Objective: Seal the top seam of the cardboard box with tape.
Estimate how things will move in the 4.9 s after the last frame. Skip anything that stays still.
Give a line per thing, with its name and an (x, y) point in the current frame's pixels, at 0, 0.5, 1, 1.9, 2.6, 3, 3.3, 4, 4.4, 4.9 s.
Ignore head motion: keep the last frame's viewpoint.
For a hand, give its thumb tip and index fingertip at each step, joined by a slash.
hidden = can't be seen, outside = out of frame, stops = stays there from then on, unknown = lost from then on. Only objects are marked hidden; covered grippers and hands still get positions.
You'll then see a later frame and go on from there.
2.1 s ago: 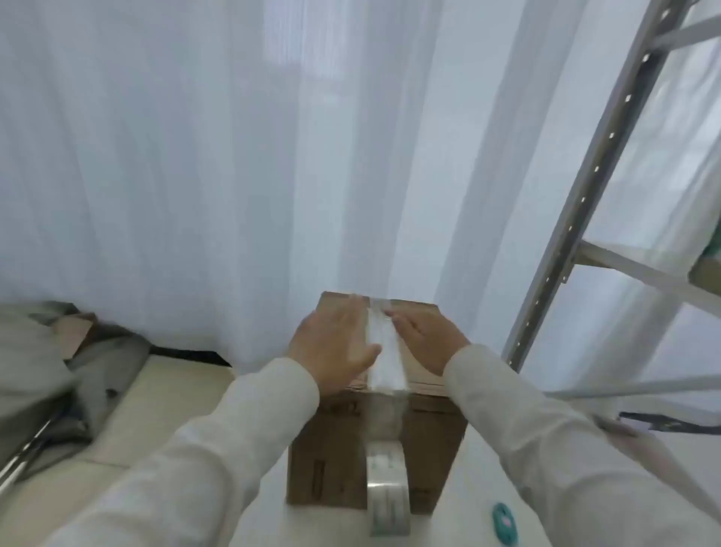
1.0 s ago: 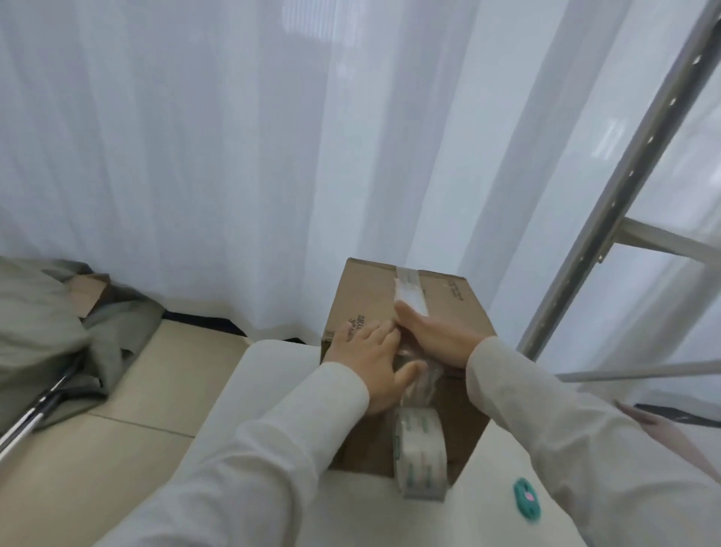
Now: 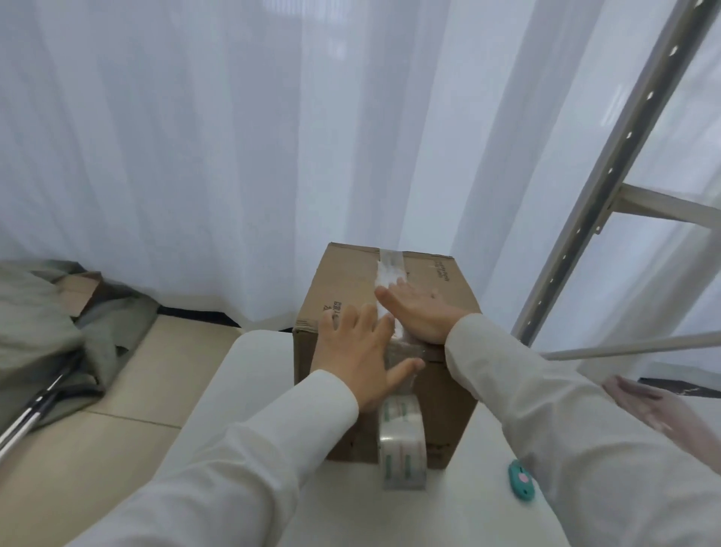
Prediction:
left hand: (422, 354)/(390, 314) (419, 381)/(397, 302) (414, 378)/(397, 304) (392, 357)/(399, 301) (403, 362)/(397, 301) (400, 359)/(398, 302) (409, 364)/(393, 307) (412, 375)/(397, 300) (418, 380)/(394, 314) (416, 375)/(392, 296)
right hand: (374, 286)/(384, 284) (383, 348)/(394, 301) (386, 358)/(393, 303) (389, 364)/(391, 305) (373, 389)/(396, 306) (372, 386)/(406, 308) (388, 382)/(416, 343) (372, 403)/(363, 428) (377, 397)/(372, 429) (378, 391)/(371, 413)

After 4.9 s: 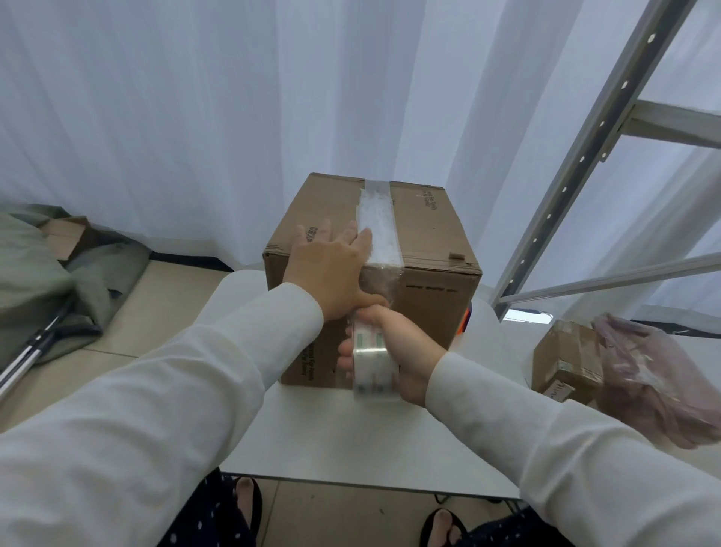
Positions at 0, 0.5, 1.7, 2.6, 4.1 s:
roll of clear packing tape: (375, 361) (380, 379) (387, 428) (425, 430) (432, 419)
left hand: (393, 301)/(371, 222) (394, 312)/(373, 221) (396, 301)/(377, 224) (373, 351)/(382, 244) (394, 329)/(380, 332)
right hand: (353, 316)/(345, 337) (354, 338)/(349, 357) (348, 377)/(351, 413) (369, 406)/(382, 414) (412, 453)/(417, 428)

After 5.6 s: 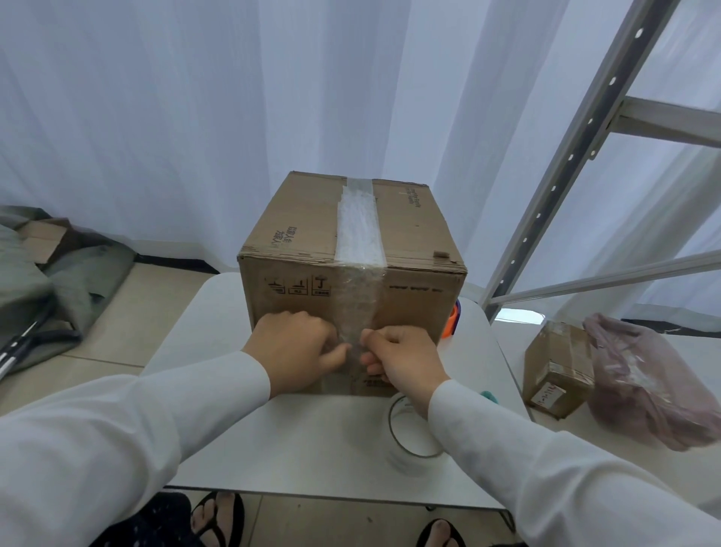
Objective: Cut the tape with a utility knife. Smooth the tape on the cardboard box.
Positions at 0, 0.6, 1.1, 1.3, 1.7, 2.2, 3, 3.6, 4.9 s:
small teal utility knife: (489, 399) (489, 399) (487, 414) (478, 411) (461, 366) (394, 332) (394, 317) (457, 367) hidden
left hand: (353, 334)/(332, 341) (366, 330)/(367, 348) (365, 333)/(369, 343) (366, 335)/(365, 345) (367, 340)/(372, 342) (375, 340)/(377, 346) (317, 327)/(322, 342) (341, 295)/(329, 231) (326, 331)/(333, 241)
right hand: (364, 326)/(355, 346) (353, 359)/(348, 383) (467, 391)/(489, 386) (460, 399)/(475, 396) (433, 357)/(444, 353) (385, 335)/(380, 328) (381, 317)/(367, 294) (463, 372)/(460, 366) (345, 318)/(362, 250)

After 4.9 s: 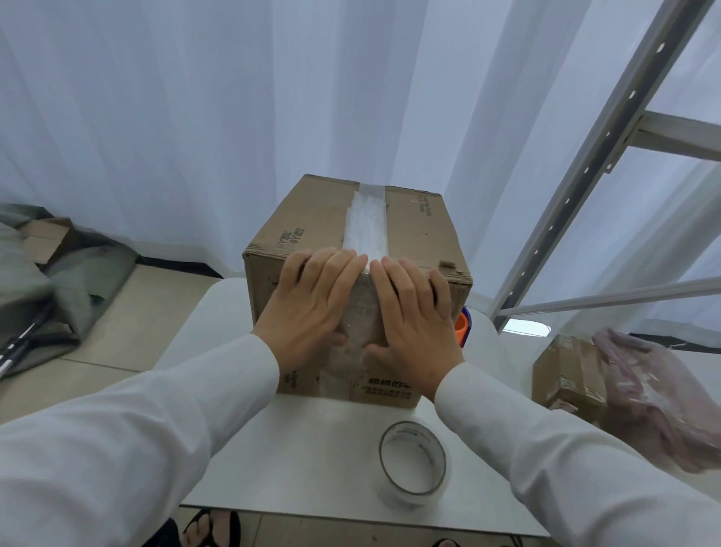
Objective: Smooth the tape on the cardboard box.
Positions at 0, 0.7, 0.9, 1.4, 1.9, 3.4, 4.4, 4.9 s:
roll of clear packing tape: (411, 464) (411, 464) (411, 464) (411, 464) (411, 464) (411, 464) (468, 417) (458, 397)
small teal utility knife: hidden (471, 398) (471, 398) (471, 398) (471, 398) (502, 413) (509, 438) (509, 438)
left hand: (338, 344)/(349, 252) (351, 292)/(361, 259) (353, 264)/(365, 253) (343, 255)/(357, 250) (358, 276)/(356, 247) (379, 243)/(368, 254) stops
right hand: (360, 331)/(379, 262) (377, 278)/(385, 206) (390, 257)/(388, 220) (348, 227)/(340, 220) (329, 212)/(341, 219) (500, 414)/(496, 410) (469, 395)/(465, 384) (471, 375)/(484, 371)

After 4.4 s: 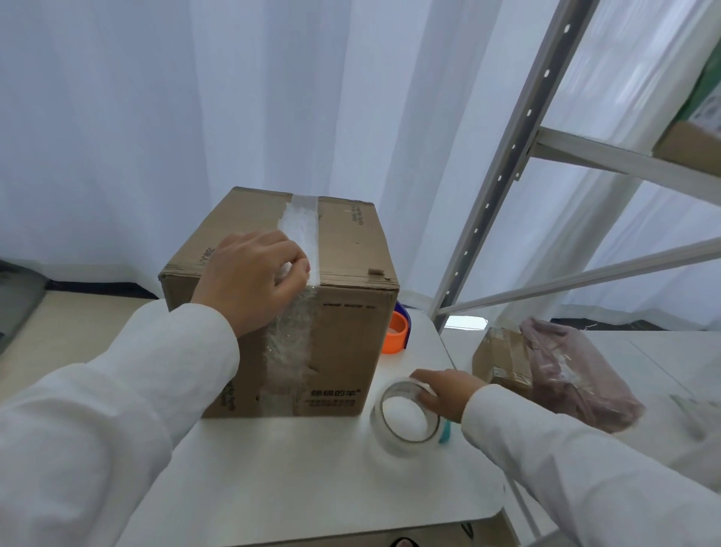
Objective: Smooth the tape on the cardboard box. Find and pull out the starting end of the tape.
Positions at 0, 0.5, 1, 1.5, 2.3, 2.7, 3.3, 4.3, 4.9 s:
roll of clear packing tape: (407, 416) (398, 398) (411, 398) (413, 401) hidden hidden hidden (360, 402) (331, 347)
left hand: (302, 259)/(299, 271) (304, 259)/(301, 269) (302, 262)/(301, 270) (300, 265)/(301, 273) (233, 269)/(241, 264) (234, 269)/(238, 267) (237, 265)/(237, 265) (347, 397)/(361, 358) (295, 304)/(313, 282)
right hand: (409, 395)/(406, 384) (411, 375)/(423, 369) (424, 377)/(424, 364) (411, 346)/(415, 339) (293, 403)/(297, 415) (254, 320)/(236, 329) (367, 403)/(391, 402) (363, 362)/(377, 346) (352, 326)/(324, 312)

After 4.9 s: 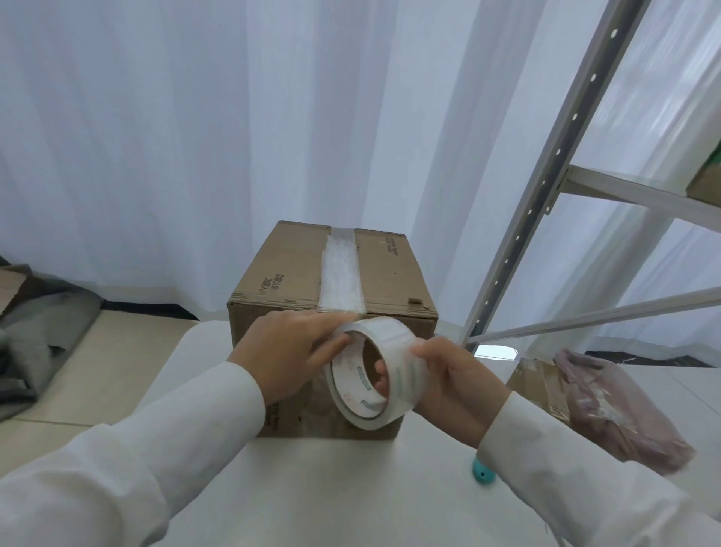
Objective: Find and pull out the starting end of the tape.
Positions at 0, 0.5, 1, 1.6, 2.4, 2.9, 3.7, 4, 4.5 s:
roll of clear packing tape: (374, 373) (379, 377) (374, 398) (363, 337) (347, 303) (374, 316) (395, 344) (392, 351) (389, 358)
left hand: (353, 333)/(364, 312) (370, 334)/(375, 331) (373, 353)/(380, 326) (344, 327)/(359, 344) (352, 332)/(382, 341) (370, 322)/(386, 351) (404, 342)/(387, 320) (404, 351)/(373, 338) (402, 351)/(387, 331)
right hand: (403, 354)/(371, 340) (416, 364)/(380, 346) (373, 371)/(381, 378) (380, 346)/(382, 276) (365, 350)/(378, 277) (375, 349)/(395, 294) (363, 359)/(399, 318) (358, 371)/(394, 323) (359, 376)/(389, 324)

